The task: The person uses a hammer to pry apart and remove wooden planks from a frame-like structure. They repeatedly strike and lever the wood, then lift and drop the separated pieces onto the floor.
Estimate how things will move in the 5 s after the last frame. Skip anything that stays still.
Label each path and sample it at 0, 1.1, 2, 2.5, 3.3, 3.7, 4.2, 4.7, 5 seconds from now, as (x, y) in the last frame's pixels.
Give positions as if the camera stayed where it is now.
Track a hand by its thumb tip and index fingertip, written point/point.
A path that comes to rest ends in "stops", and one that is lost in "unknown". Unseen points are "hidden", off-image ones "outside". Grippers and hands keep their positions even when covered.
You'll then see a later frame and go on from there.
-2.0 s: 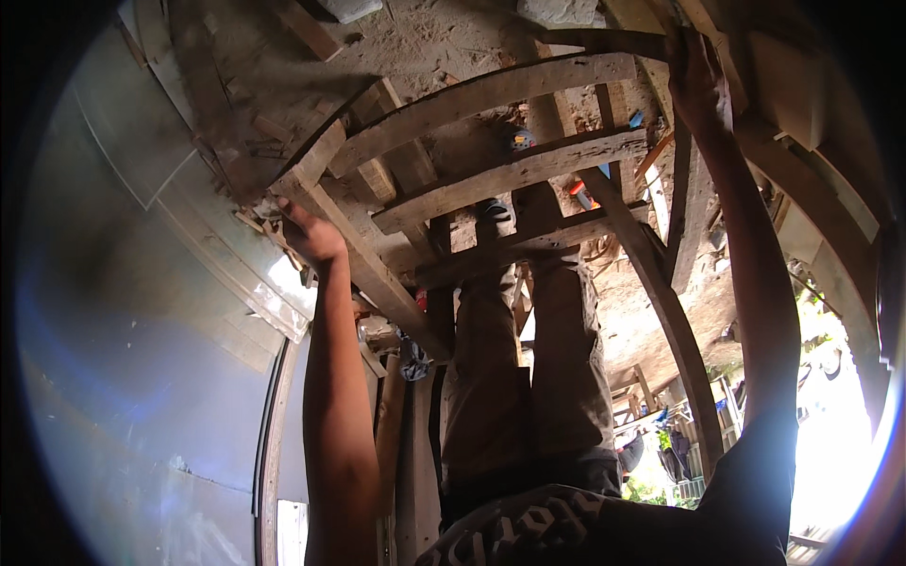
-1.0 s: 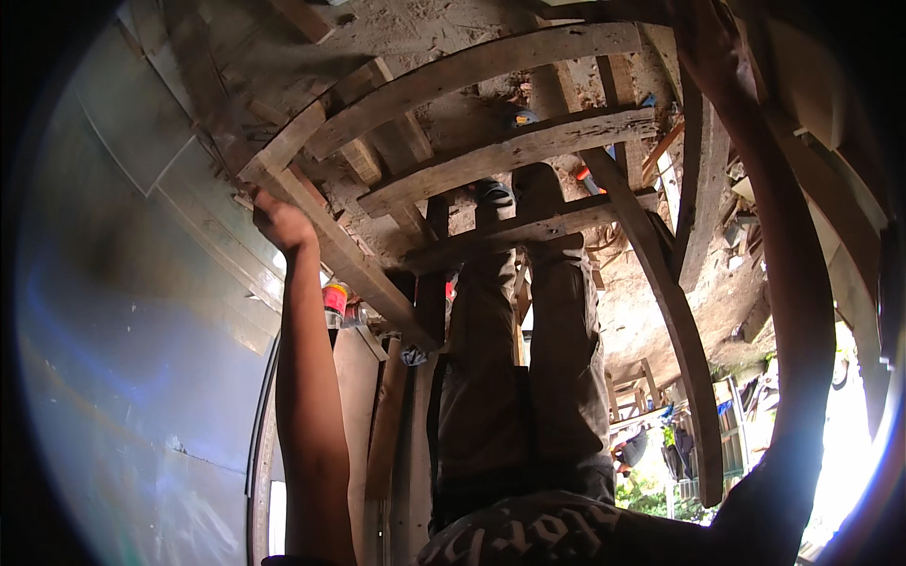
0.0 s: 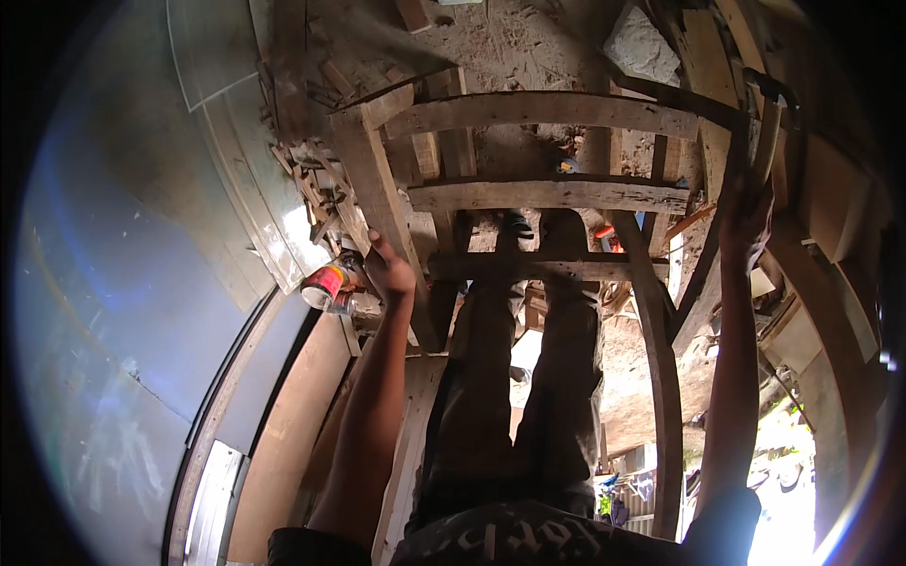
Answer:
wooden chair frame with slats: (545, 195) (549, 186) (552, 178) (548, 159) stops
claw hammer with wooden handle: (766, 137) (764, 131) (765, 135) (760, 138) (588, 299) (578, 315) (567, 314) (565, 316) (578, 319)
left hand: (370, 235)/(388, 252) (373, 226)/(384, 226) (367, 219)/(368, 209) (373, 205)/(377, 210) (432, 280)/(404, 272) stops
right hand: (736, 179)/(764, 171) (737, 175)/(762, 168) (737, 174)/(757, 163) (734, 160)/(753, 150) (576, 319)/(591, 307) (571, 334)/(583, 323) (558, 339)/(570, 328) (559, 341)/(568, 331) (571, 339)/(578, 331)

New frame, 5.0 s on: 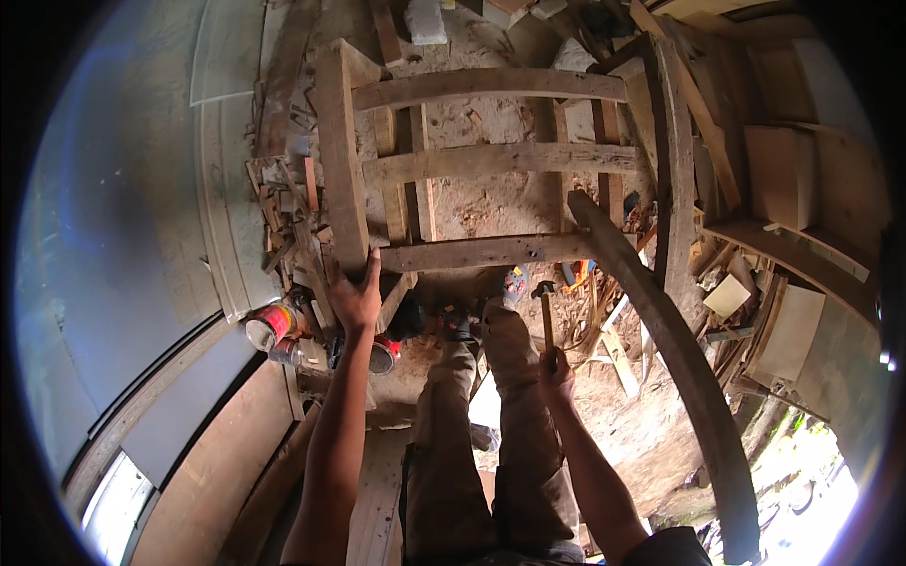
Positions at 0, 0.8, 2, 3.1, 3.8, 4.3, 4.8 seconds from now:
wooden chair frame with slats: (498, 158) (489, 149) (500, 127) (506, 131) (485, 184) (503, 157) (517, 226)
claw hammer with wooden handle: (548, 323) (530, 272) (502, 249) stops
left hand: (376, 250)/(352, 247) (316, 337)/(336, 294) (374, 342)/(362, 328) (415, 246)/(387, 238) (438, 277)/(415, 268) (341, 303)/(298, 283) (369, 270)/(315, 276)
right hand: (543, 354)/(550, 348) (544, 282)/(545, 278) (526, 242)/(529, 226) (583, 227)/(615, 224) (600, 243)/(638, 235) (707, 269)/(721, 251) (637, 270)/(693, 266)

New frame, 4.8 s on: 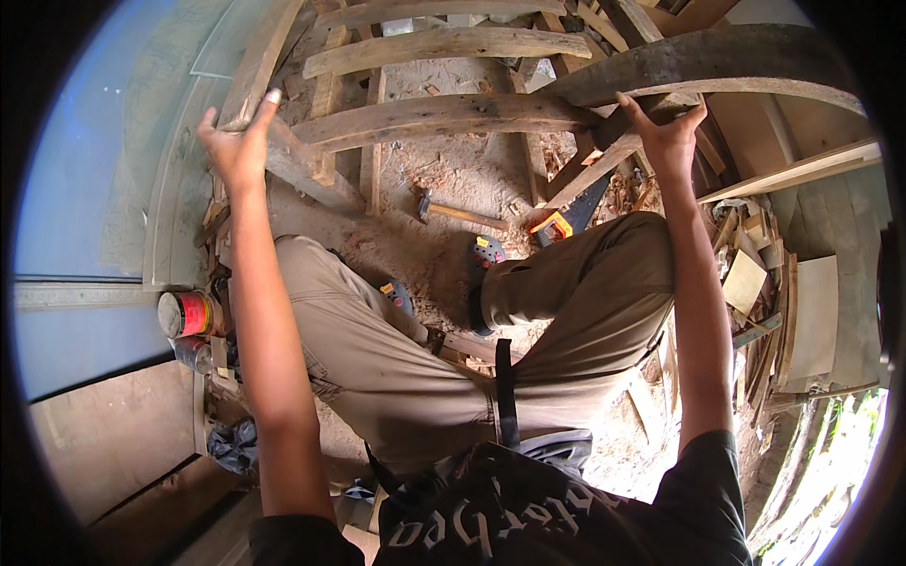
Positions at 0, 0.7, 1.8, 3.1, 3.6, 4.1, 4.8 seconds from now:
wooden chair frame with slats: (450, 44) (451, 46) (458, 51) (657, 94) stops
left hand: (270, 96)/(216, 111) (274, 141)/(257, 148) (383, 220)/(367, 205) (645, 110)/(643, 60) (709, 108)/(686, 35) (689, 196)/(694, 149) (748, 354)/(753, 335)
right hand: (624, 100)/(689, 95) (609, 149)/(646, 136) (553, 205)/(562, 193) (737, 266)/(719, 258) (764, 413)/(760, 401) (797, 349)/(782, 338) (738, 363)/(729, 363)

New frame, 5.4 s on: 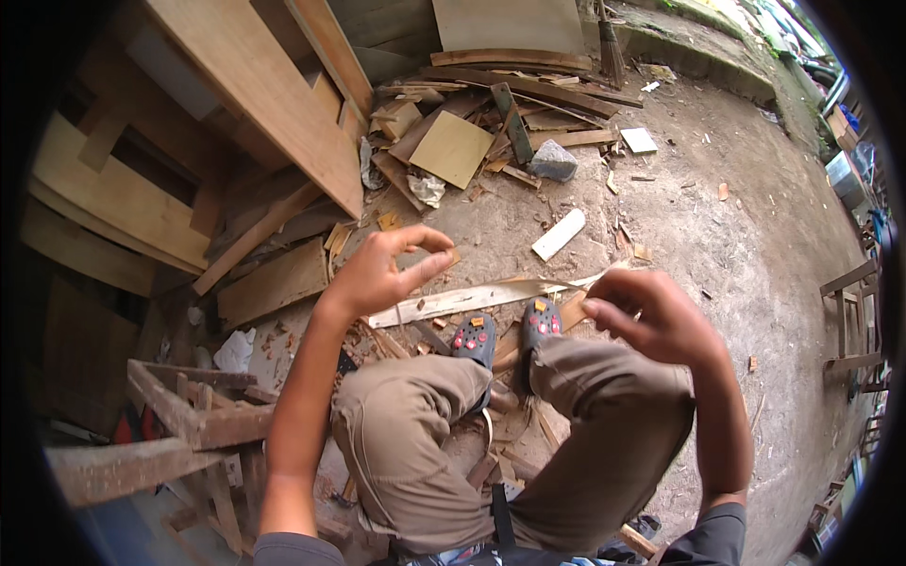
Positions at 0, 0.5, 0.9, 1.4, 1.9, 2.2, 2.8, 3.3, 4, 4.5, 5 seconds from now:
thick dark curved wooden beam: (524, 85) (524, 85) (524, 85) (512, 77) (517, 68) (520, 59) (513, 80) (514, 74) (546, 120) (540, 128) (533, 140)
thin pale-edged wooden plank: (545, 105) (545, 105) (545, 105) (545, 105) (545, 105) (511, 83) (490, 74) (483, 66) stops
left hand: (450, 262)/(450, 248) (487, 206)/(483, 188) (499, 214)/(480, 200) (505, 219)/(483, 205) unknown
right hand: (586, 308)/(593, 310) (582, 196)/(590, 195) (580, 151)/(587, 144) (557, 104)/(566, 85) (552, 83)/(565, 85) (546, 68)/(562, 68) (532, 103)/(552, 102) (555, 107)/(574, 101) (599, 175)/(603, 194) (579, 187)/(590, 205) (579, 209)/(588, 215)

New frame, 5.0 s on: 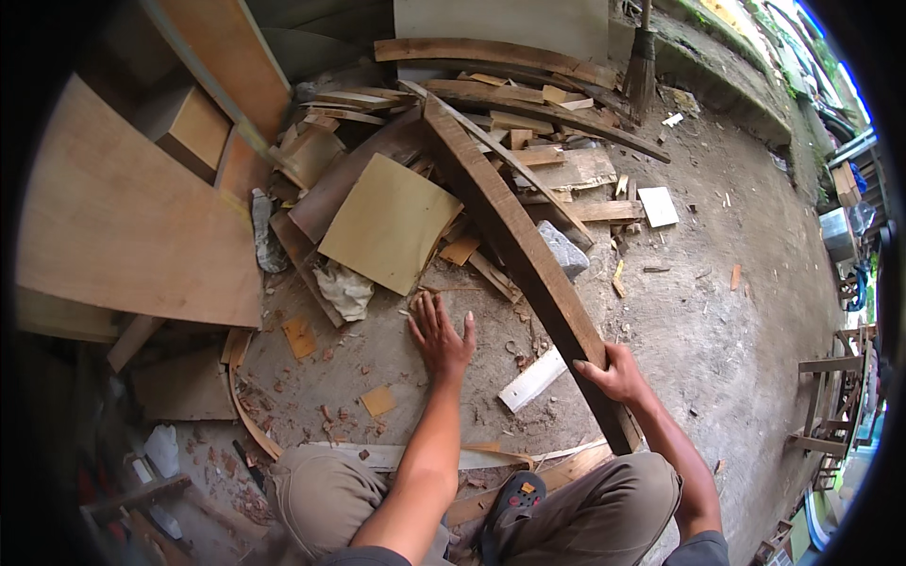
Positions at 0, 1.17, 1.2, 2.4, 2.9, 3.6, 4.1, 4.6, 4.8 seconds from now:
thick dark curved wooden beam: (535, 269) (268, 550) (256, 561) hidden hidden hidden hidden hidden hidden
left hand: (466, 316)/(435, 295) outside/(192, 535) unknown
right hand: (579, 365)/(586, 359) outside/(571, 524) outside/(557, 549) unknown

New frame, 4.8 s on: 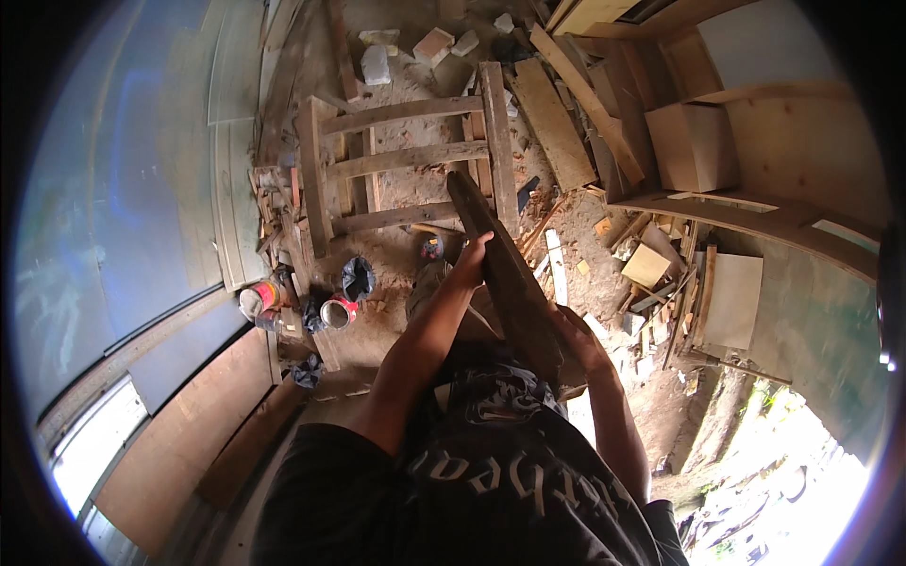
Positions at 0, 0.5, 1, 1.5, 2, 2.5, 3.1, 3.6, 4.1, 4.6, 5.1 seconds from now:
thick dark curved wooden beam: (512, 280) (516, 265) (516, 258) (524, 256) (508, 236) (503, 232) (502, 229) (502, 236) (506, 237) (551, 316) (617, 414)
left hand: (492, 230)/(503, 238) (497, 220)/(506, 229) (501, 220)/(517, 227) (529, 235)/(524, 243) (535, 226)/(518, 236) (517, 223)/(522, 231) (518, 238)/(527, 245) (504, 280)/(512, 266) (403, 255)/(419, 251) (371, 259)/(389, 258) (480, 266)/(488, 271)
right hand: (556, 311)/(549, 303) (528, 350)/(539, 283) (544, 331)/(546, 285) (559, 323)/(556, 279) (532, 308)/(548, 265) (535, 287)/(549, 247) (533, 292)/(561, 273) (529, 289)/(558, 272) (521, 276)/(550, 259) (619, 370)/(606, 379) (593, 504)/(581, 484)

